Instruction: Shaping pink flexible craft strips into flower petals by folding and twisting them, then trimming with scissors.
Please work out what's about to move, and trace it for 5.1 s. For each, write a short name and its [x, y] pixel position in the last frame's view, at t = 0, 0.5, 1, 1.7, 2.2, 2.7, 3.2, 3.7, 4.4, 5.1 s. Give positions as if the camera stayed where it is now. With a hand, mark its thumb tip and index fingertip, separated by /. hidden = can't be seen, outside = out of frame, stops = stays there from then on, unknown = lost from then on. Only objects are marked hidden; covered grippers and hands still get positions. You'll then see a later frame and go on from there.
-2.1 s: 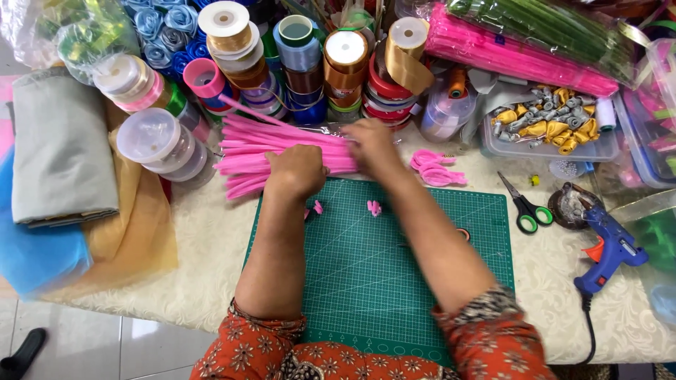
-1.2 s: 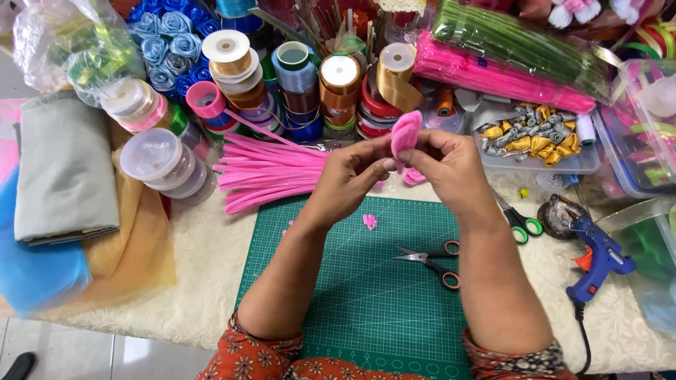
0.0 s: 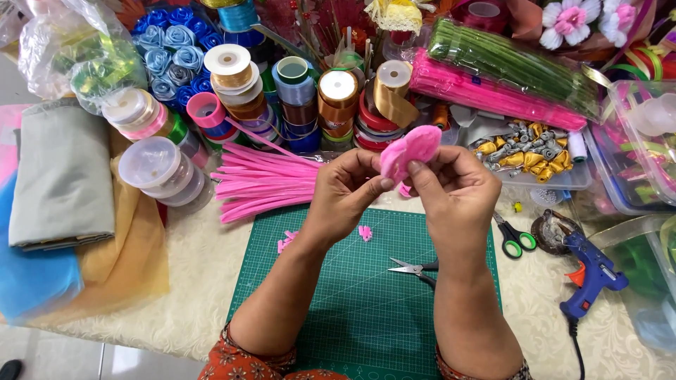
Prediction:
pink pipe-cleaner petal bunch (flower bud): [409, 151] [408, 150] [404, 153] [406, 153] [410, 153] [407, 156] [400, 153] [398, 147] [385, 136] [399, 141]
left hand: [397, 180]/[391, 169] [396, 174]/[389, 168] [399, 174]/[401, 158] [395, 173]/[408, 173] [393, 170]/[410, 170] [396, 172]/[413, 167] [403, 178]/[415, 176] [391, 172]/[409, 179] [379, 164]/[392, 172] [390, 167]/[409, 164]
right hand: [411, 161]/[415, 160] [403, 163]/[412, 160] [398, 164]/[410, 162] [400, 166]/[412, 166] [405, 164]/[415, 165] [401, 166]/[411, 167] [398, 162]/[405, 164] [426, 148]/[420, 151] [429, 162]/[434, 166] [413, 169]/[435, 151]

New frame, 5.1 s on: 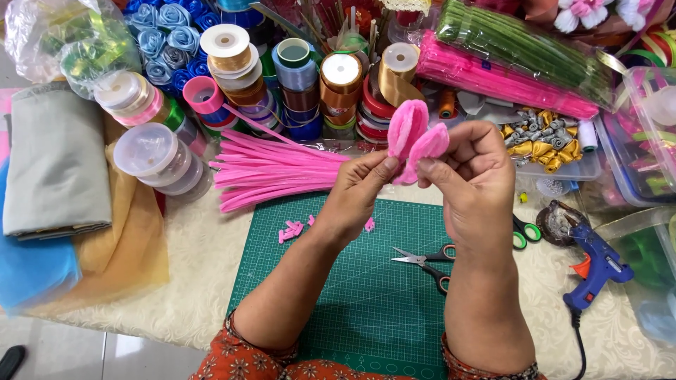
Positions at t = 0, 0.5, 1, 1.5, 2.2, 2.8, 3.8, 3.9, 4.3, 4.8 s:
pink pipe-cleaner petal bunch (flower bud): [408, 129] [413, 130] [415, 133] [416, 140] [425, 166] [371, 111] [394, 121] [398, 123] [409, 129] [417, 136]
pink pipe-cleaner petal: hidden hidden hidden hidden hidden [406, 173] [459, 165] [451, 169] [430, 170] [435, 152]
left hand: [397, 156]/[416, 152] [403, 160]/[424, 163] [396, 159]/[410, 178] [396, 162]/[409, 168] [402, 176]/[409, 165] [366, 143]/[390, 154] [381, 148]/[403, 155] [382, 152]/[403, 160] [387, 151]/[406, 172] [396, 156]/[409, 185]
right hand: [421, 158]/[445, 140] [412, 154]/[426, 144] [409, 150]/[421, 145] [414, 158]/[418, 155] [438, 179]/[448, 147] [419, 176]/[412, 171] [428, 166]/[444, 146] [419, 175]/[438, 153] [410, 177]/[415, 160] [420, 159]/[436, 129]

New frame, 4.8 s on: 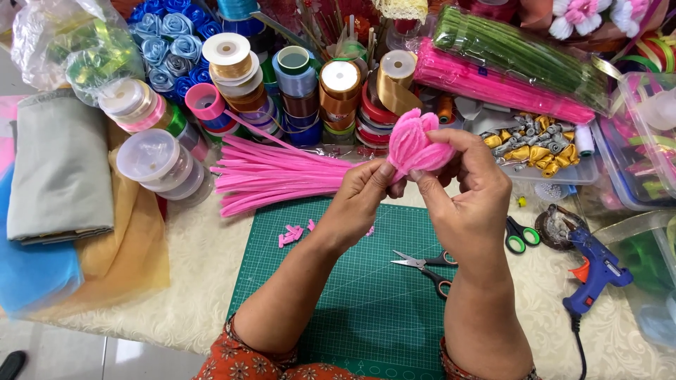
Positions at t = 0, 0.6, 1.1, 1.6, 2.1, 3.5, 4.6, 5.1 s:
pink pipe-cleaner petal bunch (flower bud): [414, 141] [415, 155] [415, 150] [419, 148] [427, 162] [434, 188] [432, 179] [419, 170]
left hand: [393, 161]/[407, 190] [403, 170]/[416, 201] [392, 166]/[406, 195] [393, 163]/[409, 191] [401, 185]/[419, 186] [418, 186]/[416, 175] [422, 206]/[432, 205] [414, 194]/[430, 191]
right hand: [417, 164]/[432, 135] [416, 176]/[417, 153] [415, 172]/[419, 141] [418, 170]/[426, 138] [395, 207]/[459, 111] [440, 165]/[431, 173] [515, 162]/[423, 137] [404, 192]/[412, 175]

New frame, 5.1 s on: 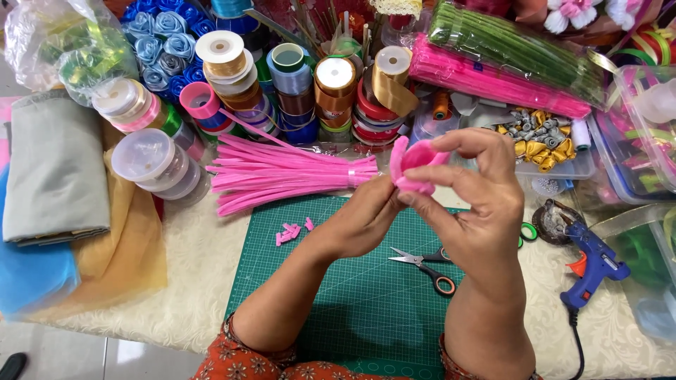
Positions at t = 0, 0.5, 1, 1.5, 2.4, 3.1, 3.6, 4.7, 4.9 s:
pink pipe-cleaner petal bunch (flower bud): [416, 167] [419, 168] [419, 187] [433, 204] [433, 172] [427, 168] [412, 143] [411, 146] [417, 158]
left hand: [411, 191]/[428, 188] [411, 192]/[434, 185] [414, 219]/[409, 239] [421, 237]/[409, 256] [417, 198]/[410, 207] [410, 186]/[412, 204] [396, 169]/[397, 184] [397, 165]/[396, 184] [406, 180]/[410, 205]
right hand: [401, 188]/[409, 172] [466, 166]/[448, 135] [443, 181]/[406, 140] [432, 228]/[391, 156] [419, 152]/[424, 157] [448, 146]/[424, 144] [440, 134]/[434, 130] [459, 149]/[435, 130] [445, 154]/[428, 150]

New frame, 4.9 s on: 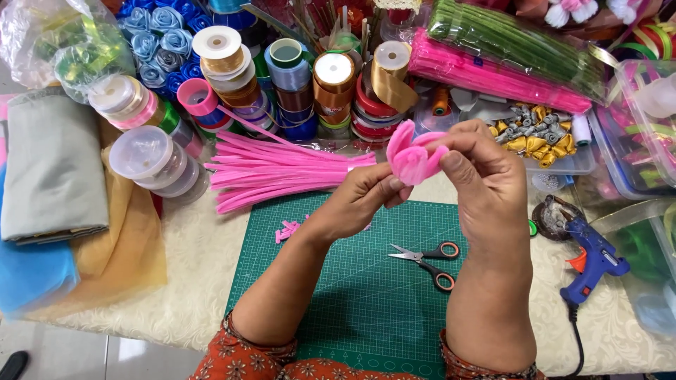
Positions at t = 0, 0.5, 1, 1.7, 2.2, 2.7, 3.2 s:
pink pipe-cleaner petal bunch (flower bud): [415, 154] [415, 163] [416, 185] [433, 181] [429, 166] [440, 202] [428, 195]
left hand: [404, 177]/[408, 201] [404, 184]/[406, 209] [395, 212]/[378, 236] [411, 207]/[407, 229] [413, 189]/[415, 197] [412, 216]/[412, 231] [402, 200]/[402, 223]
right hand: [444, 150]/[427, 146] [433, 161]/[419, 178] [465, 197]/[432, 194] [496, 186]/[446, 153] [431, 175]/[432, 184] [449, 184]/[459, 136] [455, 186]/[434, 172]

